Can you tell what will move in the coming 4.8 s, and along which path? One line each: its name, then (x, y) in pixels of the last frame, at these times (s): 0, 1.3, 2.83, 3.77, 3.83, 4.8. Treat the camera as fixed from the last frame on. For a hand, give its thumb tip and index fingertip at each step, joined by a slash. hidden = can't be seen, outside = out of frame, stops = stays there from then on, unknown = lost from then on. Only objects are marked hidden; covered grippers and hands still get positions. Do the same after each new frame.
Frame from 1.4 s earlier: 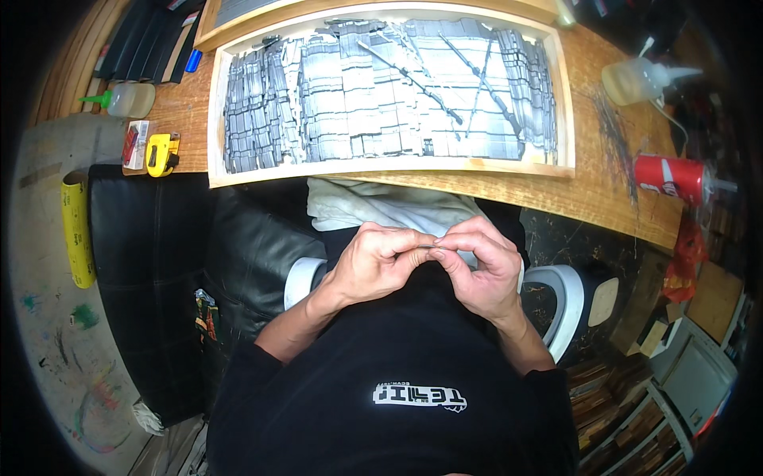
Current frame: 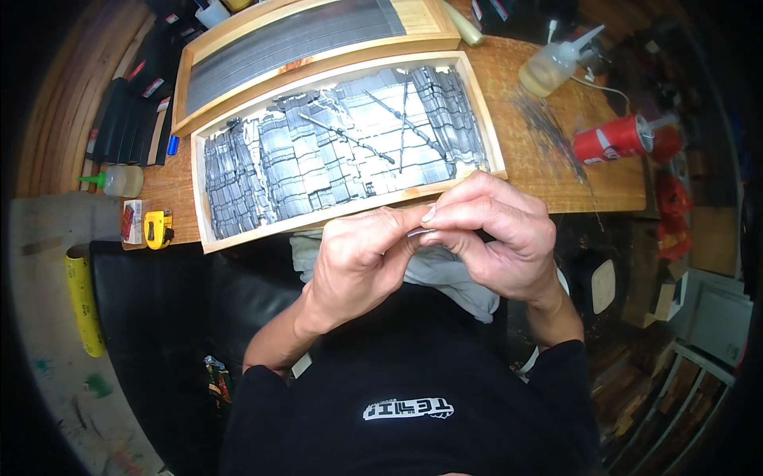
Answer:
wide stack of grey metal strips: (420, 231) (397, 275) (405, 277) (430, 275) (430, 278) (438, 268)
left hand: (422, 232)/(437, 207) (407, 285)/(408, 274) (407, 285)/(410, 277) (427, 276)/(431, 267) (433, 282)/(437, 268) (419, 226)/(442, 230)
right hand: (425, 234)/(429, 221) (398, 282)/(396, 269) (399, 271)/(411, 256) (433, 293)/(443, 281) (434, 290)/(447, 278) (439, 304)/(458, 298)

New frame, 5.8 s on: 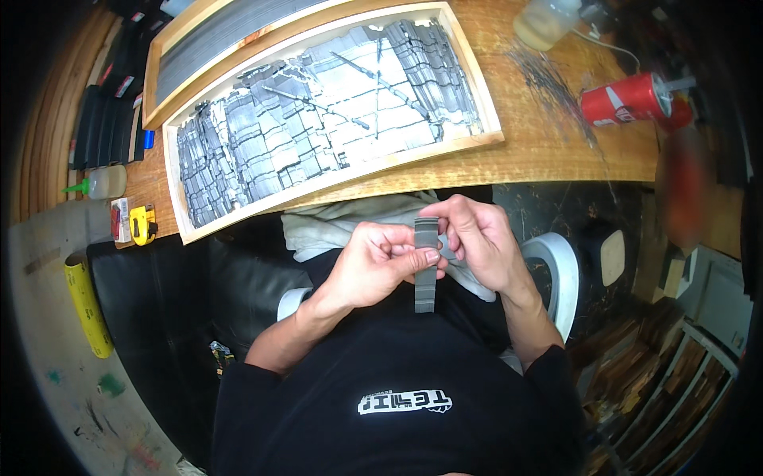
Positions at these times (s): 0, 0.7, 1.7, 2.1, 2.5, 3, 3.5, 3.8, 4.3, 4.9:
wide stack of grey metal strips: (426, 263) outside outside outside hidden hidden hidden hidden hidden hidden
red soda can with straw: (624, 101) (624, 101) (624, 101) (624, 101) (624, 101) (632, 105) (503, 279) (507, 288) (511, 284) (673, 121)
left hand: (434, 254)/(440, 254) (368, 9)/outside (370, 24)/outside (371, 20)/outside outside (209, 129)/(174, 90) (190, 153)/(161, 140) (181, 159)/(161, 149) (178, 163)/(163, 151) (150, 189)/(143, 162)
right hand: (440, 212)/(428, 221) outside outside outside outside (622, 99)/(649, 96) (472, 301)/(516, 243) (467, 312)/(515, 265) (475, 301)/(517, 253) (661, 116)/(681, 114)

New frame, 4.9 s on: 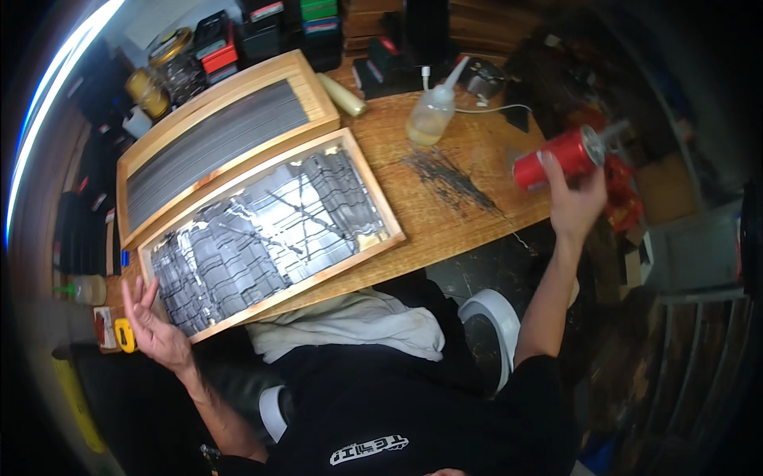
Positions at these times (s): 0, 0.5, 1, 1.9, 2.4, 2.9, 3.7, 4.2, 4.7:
narrow bundle of grey metal strips: (262, 236) (262, 236) (262, 236) (253, 295) (252, 327) (241, 322) (246, 335) (314, 371) (280, 331)
single thin metal strip: (303, 218) (303, 218) (303, 218) (303, 218) (303, 218) (303, 218) (278, 179) (305, 337) hidden
left hand: (138, 303)/(128, 278) (144, 294)/(115, 285) (149, 289)/(130, 278) (241, 289)/(247, 271) (246, 319)/(250, 299) (220, 317)/(232, 292) (235, 329)/(240, 314) (301, 344)/(318, 331) (245, 315)/(251, 303)
right hand: (546, 159)/(568, 145) (548, 154)/(568, 150) (304, 212)/(321, 202) (271, 303)/(272, 293) (280, 334)/(274, 325) (284, 335)/(274, 327) (277, 183)/(283, 184) (318, 371)/(320, 378) (309, 351)/(298, 325)

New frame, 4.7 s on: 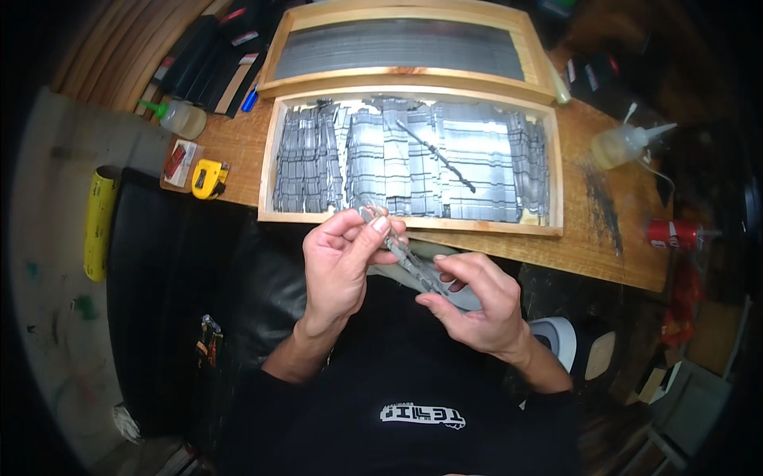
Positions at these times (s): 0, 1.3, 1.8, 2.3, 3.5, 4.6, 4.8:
narrow bundle of grey metal strips: (407, 256) (399, 258) (379, 268) (429, 290) (389, 257) stops
left hand: (380, 221)/(391, 213) (391, 240)/(395, 227) (379, 253)/(382, 239) (419, 309)/(428, 293) (371, 243)/(374, 222) (374, 232)/(377, 220) (377, 235)/(380, 220)
right hand: (428, 290)/(437, 259) (443, 271)/(443, 267) (458, 271)/(458, 262) (446, 289)/(444, 279) (428, 311)/(427, 300) (424, 293)/(423, 280) (425, 292)/(425, 280)

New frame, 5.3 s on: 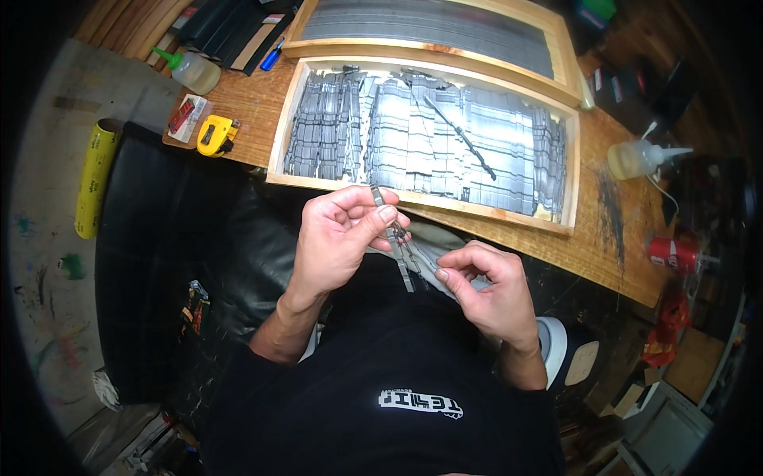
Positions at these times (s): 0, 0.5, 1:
narrow bundle of grey metal strips: (395, 239) (397, 232) (381, 228)
left hand: (389, 208)/(397, 195) (385, 205)/(397, 189) (364, 201)/(378, 190)
right hand: (440, 273)/(442, 262) (423, 304)/(424, 288) (454, 239)/(455, 240)

